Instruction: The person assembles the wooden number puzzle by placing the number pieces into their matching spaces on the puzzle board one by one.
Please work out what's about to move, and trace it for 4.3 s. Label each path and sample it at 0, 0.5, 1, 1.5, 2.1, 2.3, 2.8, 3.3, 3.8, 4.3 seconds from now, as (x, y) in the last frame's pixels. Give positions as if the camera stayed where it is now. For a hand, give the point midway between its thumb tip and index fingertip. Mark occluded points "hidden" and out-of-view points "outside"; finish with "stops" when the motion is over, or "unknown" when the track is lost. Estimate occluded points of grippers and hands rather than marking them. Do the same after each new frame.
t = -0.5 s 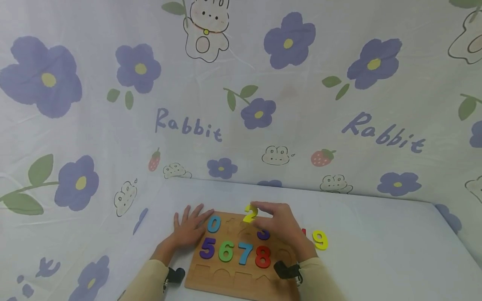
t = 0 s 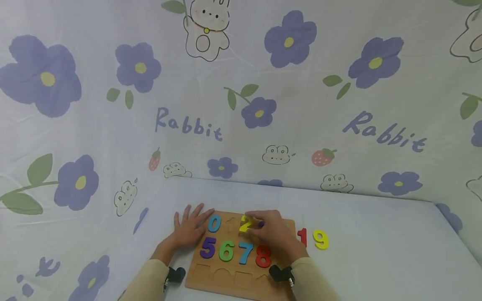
yellow number 9 piece: (321, 239) (321, 239) (321, 239) (321, 239) (321, 239) (321, 239) (321, 240) (322, 238) (311, 237) (297, 246)
right hand: (249, 216) (247, 220) (252, 219) (276, 222) (312, 229) (319, 230) (318, 232) (316, 228) (307, 227) (294, 236)

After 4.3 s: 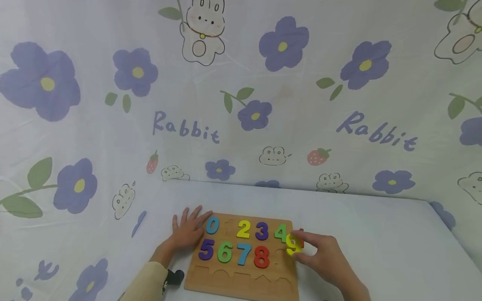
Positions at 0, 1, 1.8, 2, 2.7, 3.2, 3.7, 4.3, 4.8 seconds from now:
yellow number 9 piece: (294, 244) (282, 259) stops
red number 1 piece: (301, 237) (301, 237) (301, 237) (301, 237) (301, 237) (300, 237) (299, 234) (266, 214) (239, 217)
right hand: (291, 235) (278, 249) (289, 235) (294, 230) (300, 224) (297, 228) (296, 224) (267, 208) (242, 210)

